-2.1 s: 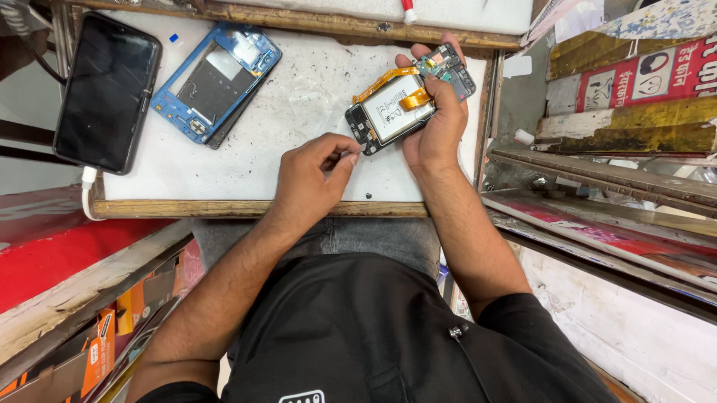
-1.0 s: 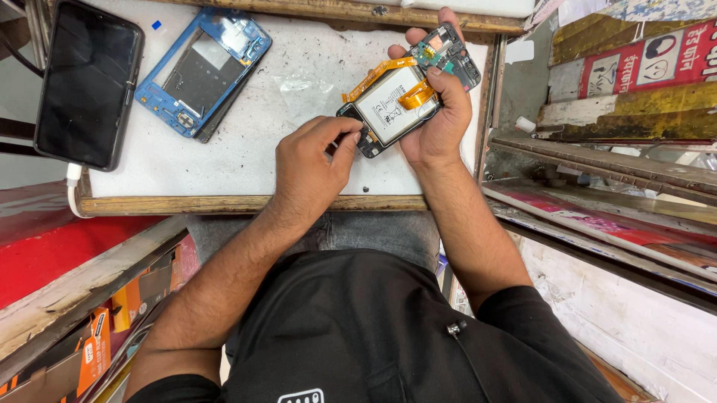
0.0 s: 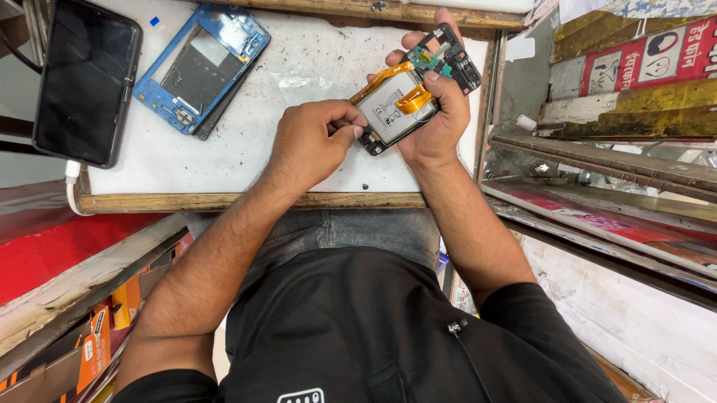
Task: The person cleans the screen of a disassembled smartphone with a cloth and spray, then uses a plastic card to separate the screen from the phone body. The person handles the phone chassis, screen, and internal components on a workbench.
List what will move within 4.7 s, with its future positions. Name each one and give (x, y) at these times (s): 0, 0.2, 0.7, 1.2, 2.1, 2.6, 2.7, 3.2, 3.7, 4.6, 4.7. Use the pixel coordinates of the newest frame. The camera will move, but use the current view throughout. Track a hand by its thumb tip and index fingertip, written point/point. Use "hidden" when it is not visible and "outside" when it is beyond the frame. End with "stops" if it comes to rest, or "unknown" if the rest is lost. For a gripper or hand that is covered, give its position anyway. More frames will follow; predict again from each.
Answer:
disassembled black smartphone: (412, 90) (412, 90) (410, 92) (405, 94) (400, 94) (400, 92) (399, 93) (399, 93) (396, 97) (403, 96) (405, 95)
orange flex cable: (381, 77) (380, 79) (376, 84) (372, 86) (369, 87) (368, 86) (367, 86) (365, 85) (336, 114) (337, 93) (319, 93)
left hand: (360, 130)/(362, 126) (359, 132)/(362, 127) (360, 135)/(361, 130) (359, 138)/(360, 134) (361, 138)/(362, 132) (359, 138)/(362, 131) (358, 138)/(361, 131) (304, 112)/(304, 100) outside (354, 130)/(345, 103) (375, 177)/(376, 140)
right hand: (430, 82)/(443, 15) (429, 83)/(439, 13) (425, 87)/(432, 17) (422, 86)/(425, 18) (415, 84)/(414, 18) (413, 83)/(413, 16) (413, 83)/(412, 16) (417, 72)/(414, 13) (419, 75)/(415, 14) (427, 70)/(423, 14) (430, 67)/(425, 17)

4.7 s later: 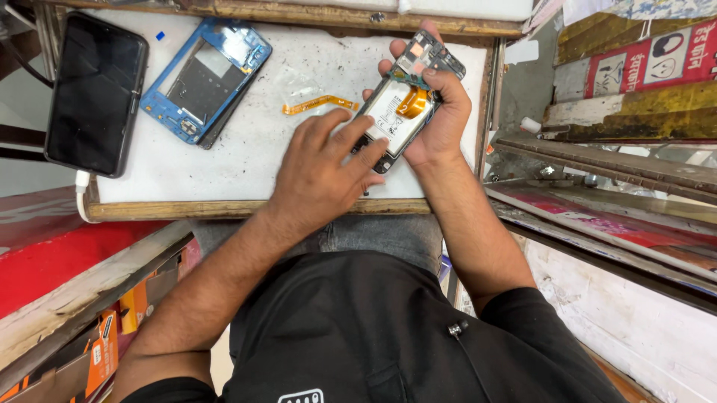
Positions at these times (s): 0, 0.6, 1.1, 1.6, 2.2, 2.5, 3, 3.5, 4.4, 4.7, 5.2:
disassembled black smartphone: (406, 102) (401, 101) (406, 90) (414, 101) (402, 86) (408, 77) (413, 84) (403, 88) (397, 83) stops
orange flex cable: (320, 101) (320, 101) (320, 101) (320, 101) (320, 101) (320, 101) (320, 101) (328, 100) (292, 49) stops
clear plastic card: (307, 95) (307, 95) (307, 95) (307, 95) (307, 95) (307, 95) (307, 95) (307, 95) (307, 95) (248, 137) (317, 123)
left hand: (377, 183)/(377, 147) (375, 168)/(376, 148) (358, 156)/(363, 136) (382, 176)/(369, 144) (352, 148)/(354, 120) (357, 142)/(361, 101) (295, 123)/(293, 97) (305, 118)/(292, 112) (294, 127)/(282, 116) (279, 125)/(268, 117) (328, 121)/(326, 112)
right hand: (431, 74)/(425, 25) (430, 68)/(426, 24) (477, 67)/(447, 9) (491, 70)/(444, 18) (473, 69)/(475, 24) (480, 65)/(480, 30) (470, 70)/(471, 39) (463, 52)/(443, 37) (471, 33)/(430, 28) (471, 32)/(420, 15) (463, 36)/(414, 14)

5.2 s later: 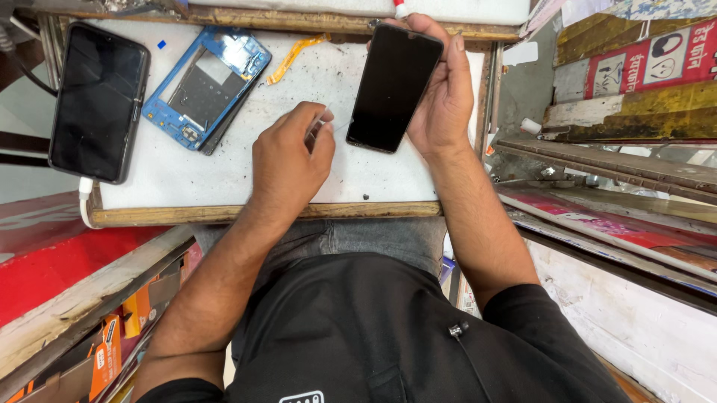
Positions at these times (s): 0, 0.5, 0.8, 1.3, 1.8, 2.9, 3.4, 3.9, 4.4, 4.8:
disassembled black smartphone: (393, 87) (394, 89) (395, 90) (393, 91) (393, 91) (392, 97) stops
left hand: (328, 125)/(326, 116) (336, 125)/(328, 128) (337, 127)/(328, 131) (333, 127)/(325, 132) (332, 126)/(324, 132) (334, 134)/(328, 129) stops
right hand: (461, 41)/(412, 19) (463, 43)/(412, 21) (465, 44)/(414, 21) (469, 48)/(412, 22) (470, 47)/(411, 29) (473, 58)/(417, 59) (476, 62)/(423, 68) (477, 56)/(424, 61) stops

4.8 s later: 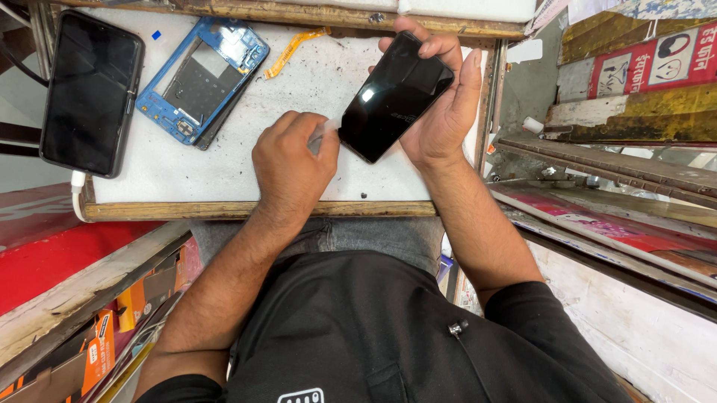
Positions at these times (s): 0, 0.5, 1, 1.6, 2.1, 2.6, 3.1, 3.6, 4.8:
disassembled black smartphone: (395, 97) (395, 97) (395, 97) (390, 99) (387, 98) (385, 97) (384, 96) (384, 96) (379, 103)
clear plastic card: (322, 133) (321, 133) (317, 129) (289, 115) (284, 111) (277, 90) (297, 64) (305, 72) (308, 120)
left hand: (330, 129)/(323, 122) (331, 127)/(325, 124) (332, 117)/(326, 120) (287, 90)/(255, 42) (282, 109)/(271, 82) (308, 104)/(312, 110) (321, 86)/(329, 89) (312, 100)/(314, 78) (315, 112)/(317, 103)
right hand: (478, 52)/(425, 59) (477, 52)/(425, 62) (479, 53)/(426, 60) (471, 52)/(422, 61) (470, 44)/(420, 56) (473, 27)/(420, 41) (471, 4)/(426, 26) (471, 5)/(424, 28) (433, 59)/(407, 66)

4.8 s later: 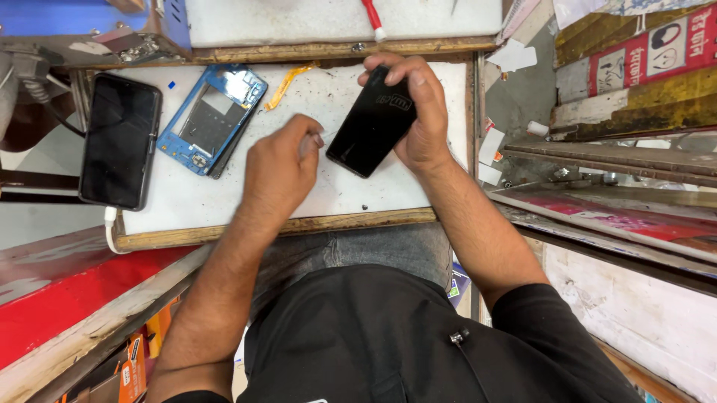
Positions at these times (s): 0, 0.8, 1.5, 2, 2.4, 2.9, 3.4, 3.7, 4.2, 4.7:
clear plastic card: (310, 143) (325, 151) (331, 152) (333, 136) (328, 149) (336, 136) (321, 141) (334, 123) (324, 143) (334, 129)
left hand: (316, 136)/(317, 127) (332, 145)/(326, 141) (335, 145)/(330, 143) (338, 135)/(337, 131) (324, 149)/(324, 145) (343, 139)/(335, 126) (330, 141)/(327, 140) (337, 123)/(338, 121) (331, 143)/(324, 144) (338, 132)/(336, 133)
right hand: (417, 75)/(394, 84) (426, 81)/(393, 92) (432, 83)/(393, 98) (436, 84)/(392, 95) (435, 80)/(395, 86) (433, 80)/(397, 95) (427, 73)/(391, 87) (427, 68)/(392, 82) (425, 69)/(390, 85) (429, 57)/(394, 73)

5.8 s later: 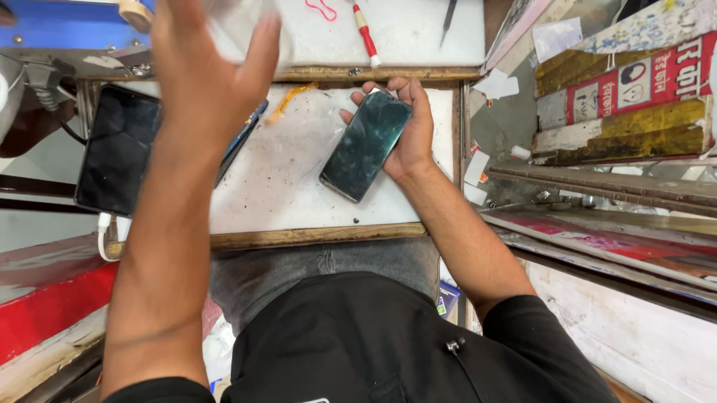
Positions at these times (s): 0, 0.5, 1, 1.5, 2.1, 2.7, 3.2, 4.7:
clear spray bottle: (249, 34) (281, 195) (289, 186) (287, 186) (283, 186) (196, 96) outside hidden
left hand: (264, 59)/outside (304, 202)/(282, 148) (309, 184)/(294, 140) (307, 185)/(290, 144) (303, 184)/(284, 147) (253, 90)/(151, 23) (271, 4)/outside (321, 154)/(316, 135)
right hand: (415, 69)/(389, 81) (429, 70)/(403, 76) (426, 74)/(403, 84) (427, 79)/(403, 90) (425, 77)/(403, 89) (431, 71)/(404, 85) (434, 69)/(406, 84) (422, 84)/(393, 98)

